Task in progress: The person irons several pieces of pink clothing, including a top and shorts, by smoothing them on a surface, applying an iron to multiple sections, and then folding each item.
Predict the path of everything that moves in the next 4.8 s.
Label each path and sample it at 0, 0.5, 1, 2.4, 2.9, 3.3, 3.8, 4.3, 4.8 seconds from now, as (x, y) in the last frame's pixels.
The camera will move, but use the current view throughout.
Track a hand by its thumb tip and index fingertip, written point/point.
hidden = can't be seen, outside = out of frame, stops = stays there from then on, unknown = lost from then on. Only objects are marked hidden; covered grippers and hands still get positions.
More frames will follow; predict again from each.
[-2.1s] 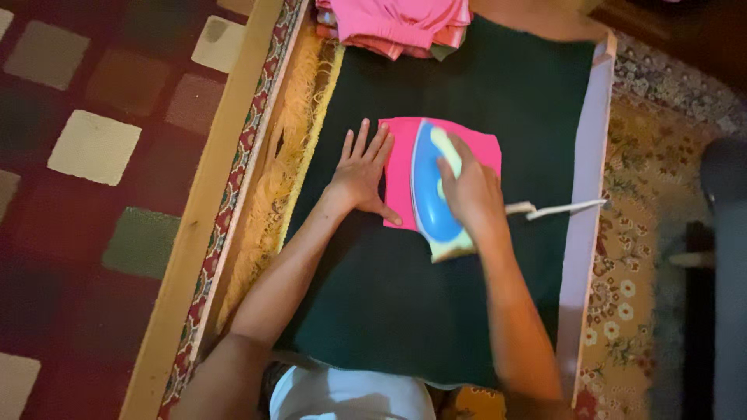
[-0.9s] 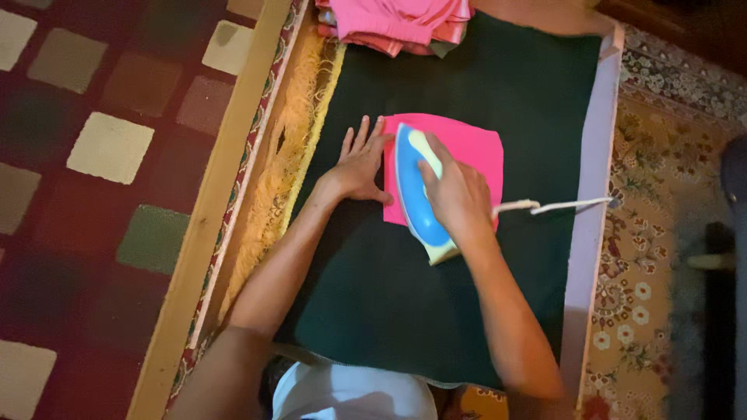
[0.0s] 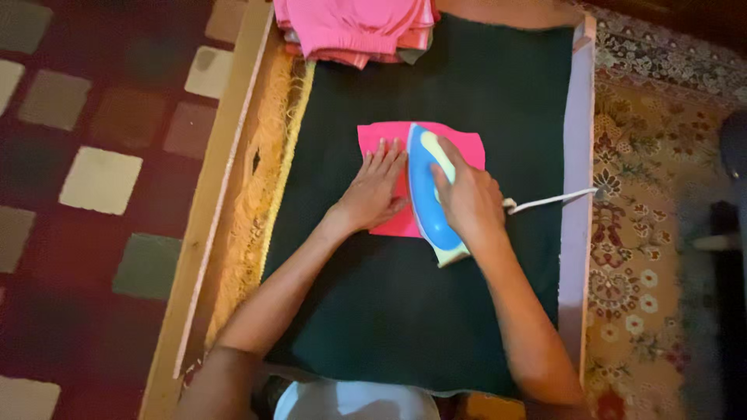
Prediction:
blue and white iron: (437, 192) (472, 171) (488, 198) (546, 144) (530, 151) (531, 154) (536, 153) (551, 132) (452, 165)
folded bright pink shorts: (423, 180) (423, 180) (423, 180) (423, 180) (423, 180) (445, 170) (436, 189) stops
left hand: (406, 201)/(404, 144) (419, 228)/(413, 153) (417, 229)/(408, 153) (431, 213)/(445, 184) (428, 216)/(446, 188) (452, 193)/(461, 174) (428, 133)/(432, 113) (435, 198)/(431, 150) (427, 210)/(389, 142)
right hand: (431, 167)/(441, 135) (475, 138)/(485, 111) (494, 163)/(503, 138) (548, 156)/(594, 154) (526, 161)/(556, 160) (527, 161)/(557, 157) (536, 163)/(565, 159) (558, 150)/(591, 145) (437, 146)/(449, 114)

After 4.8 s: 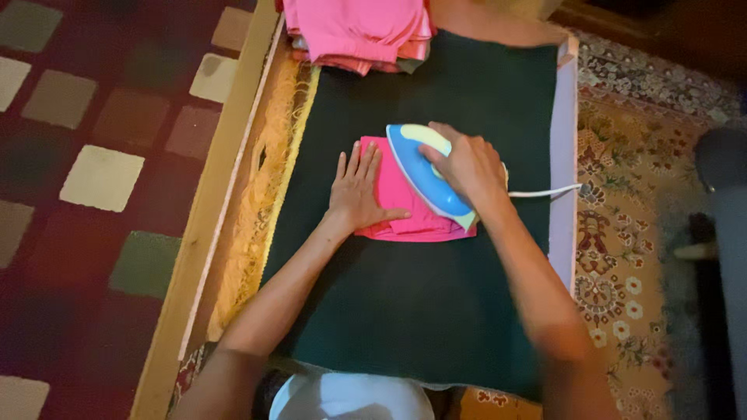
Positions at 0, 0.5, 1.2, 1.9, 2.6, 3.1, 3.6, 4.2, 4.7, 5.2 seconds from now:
blue and white iron: (432, 171) (435, 181) (480, 238) (447, 176) (455, 171) (424, 188) (431, 197) (437, 194) (436, 193) (441, 174)
left hand: (407, 217)/(372, 149) (404, 229)/(370, 150) (403, 231)/(371, 152) (414, 208)/(388, 146) (401, 218)/(372, 138) (387, 228)/(379, 140) (384, 230)/(384, 150) (384, 228)/(385, 147) (397, 220)/(382, 146) (393, 226)/(380, 144)
right hand: (417, 152)/(430, 123) (423, 166)/(433, 143) (469, 215)/(490, 190) (448, 150)/(456, 126) (448, 155)/(459, 144) (412, 198)/(417, 168) (424, 208)/(427, 180) (429, 206)/(435, 179) (428, 203)/(433, 176) (426, 176)/(440, 152)

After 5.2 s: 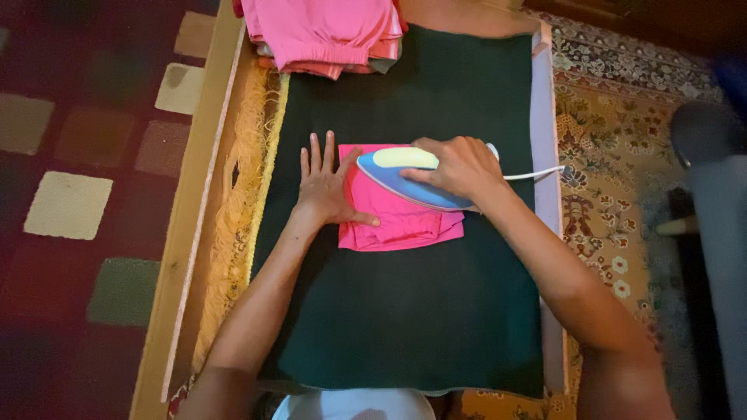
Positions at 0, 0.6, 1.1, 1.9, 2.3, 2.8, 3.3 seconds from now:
blue and white iron: (418, 174) (427, 165) (477, 200) (532, 101) (526, 112) (519, 109) (513, 111)
folded bright pink shorts: (399, 196) (399, 196) (399, 196) (399, 196) (397, 200) (400, 192) outside
left hand: (375, 229)/(355, 146) (375, 226)/(348, 139) (374, 227)/(349, 141) (371, 225)/(336, 137) (377, 190)/(322, 136) (380, 172)/(388, 161) outside
right hand: (402, 177)/(416, 151) (410, 157)/(427, 135) (467, 171)/(489, 169) (553, 113)/(559, 114) (519, 128)/(535, 130) (510, 127)/(523, 126) (505, 129)/(516, 128)

